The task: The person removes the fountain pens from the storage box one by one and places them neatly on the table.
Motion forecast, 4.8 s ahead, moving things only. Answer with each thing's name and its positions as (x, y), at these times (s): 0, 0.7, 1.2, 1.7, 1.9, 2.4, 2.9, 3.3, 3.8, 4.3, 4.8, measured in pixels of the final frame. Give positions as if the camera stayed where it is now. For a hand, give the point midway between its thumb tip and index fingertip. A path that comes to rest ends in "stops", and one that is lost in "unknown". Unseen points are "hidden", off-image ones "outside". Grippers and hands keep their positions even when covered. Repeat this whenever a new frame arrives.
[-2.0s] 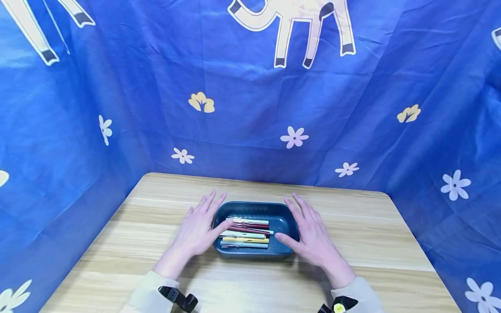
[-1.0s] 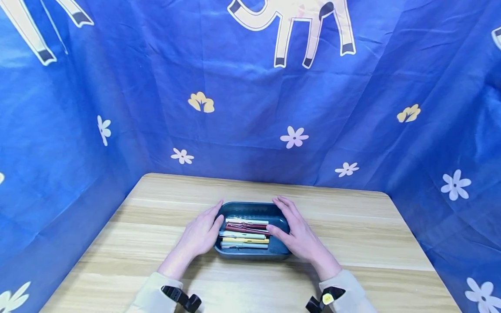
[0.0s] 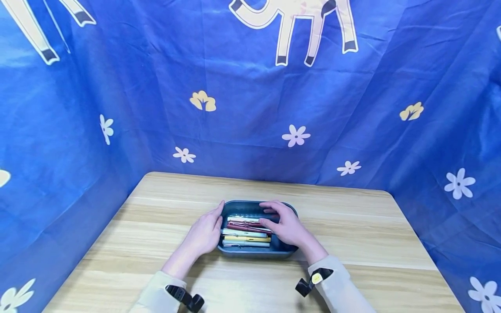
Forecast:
pale green fountain pen: (247, 220) (247, 220) (247, 219) (248, 218) (249, 217) (249, 216) (251, 215) (252, 213) (255, 208) (262, 208) (276, 207)
right hand: (247, 213) (246, 217) (244, 220) (245, 221) (245, 221) (244, 217) (243, 216) (245, 214) (250, 209) (258, 208) (273, 207)

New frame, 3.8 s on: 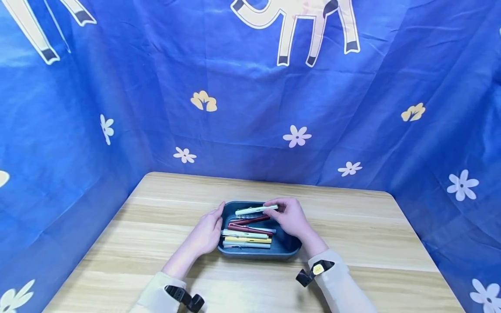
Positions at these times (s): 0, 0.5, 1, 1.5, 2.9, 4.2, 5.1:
pale green fountain pen: (256, 210) (263, 209) (276, 208) (291, 210) (333, 220) (330, 224) (330, 224)
right hand: (250, 210) (258, 209) (273, 208) (290, 209) (333, 221) (326, 226) (326, 221)

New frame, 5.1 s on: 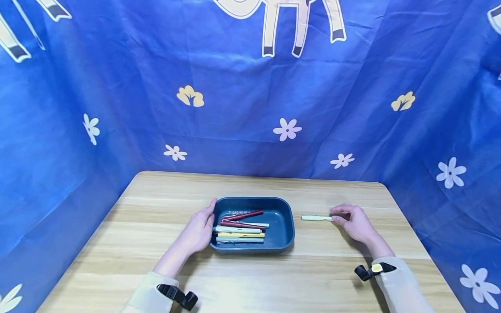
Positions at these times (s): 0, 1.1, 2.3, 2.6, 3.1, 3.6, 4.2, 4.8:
right hand: (319, 215) (291, 196) (252, 203) (246, 206) (239, 211) (236, 214) (238, 216) (240, 215)

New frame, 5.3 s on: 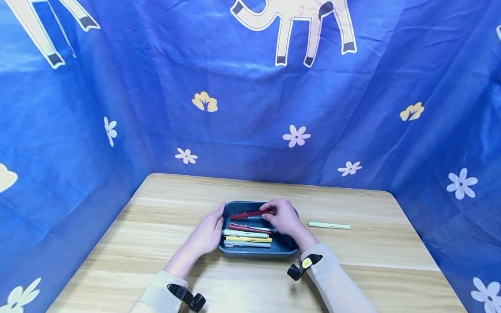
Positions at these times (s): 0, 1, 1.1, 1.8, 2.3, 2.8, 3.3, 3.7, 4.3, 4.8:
dark red fountain pen: (251, 214) (258, 206) (259, 206) (276, 203) (292, 208) (311, 214) (327, 219) (335, 223) (333, 231) (332, 230)
right hand: (247, 214) (254, 206) (255, 205) (277, 204) (295, 209) (313, 214) (330, 220) (340, 226) (337, 233) (333, 233)

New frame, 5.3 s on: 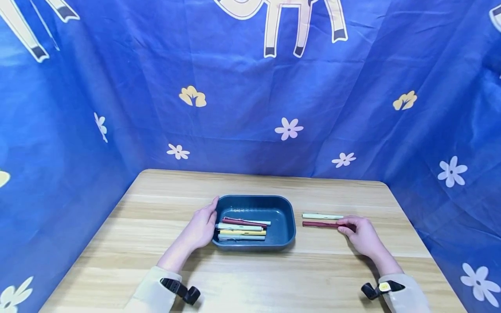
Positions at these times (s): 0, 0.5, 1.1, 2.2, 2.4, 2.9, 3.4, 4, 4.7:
right hand: (326, 227) (326, 226) (325, 227) (326, 223) (323, 217) (308, 206) (287, 201) (259, 208) (243, 220)

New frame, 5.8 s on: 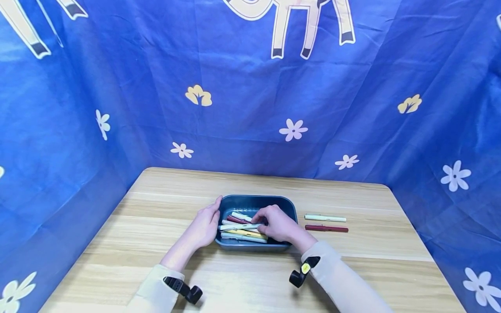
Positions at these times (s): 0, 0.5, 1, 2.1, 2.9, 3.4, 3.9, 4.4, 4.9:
pale mint-blue fountain pen: (241, 226) (243, 220) (244, 218) (267, 205) (296, 206) (309, 209) (323, 213) (331, 220) (330, 230)
right hand: (241, 226) (242, 219) (240, 216) (269, 205) (301, 208) (314, 212) (328, 218) (336, 225) (334, 234)

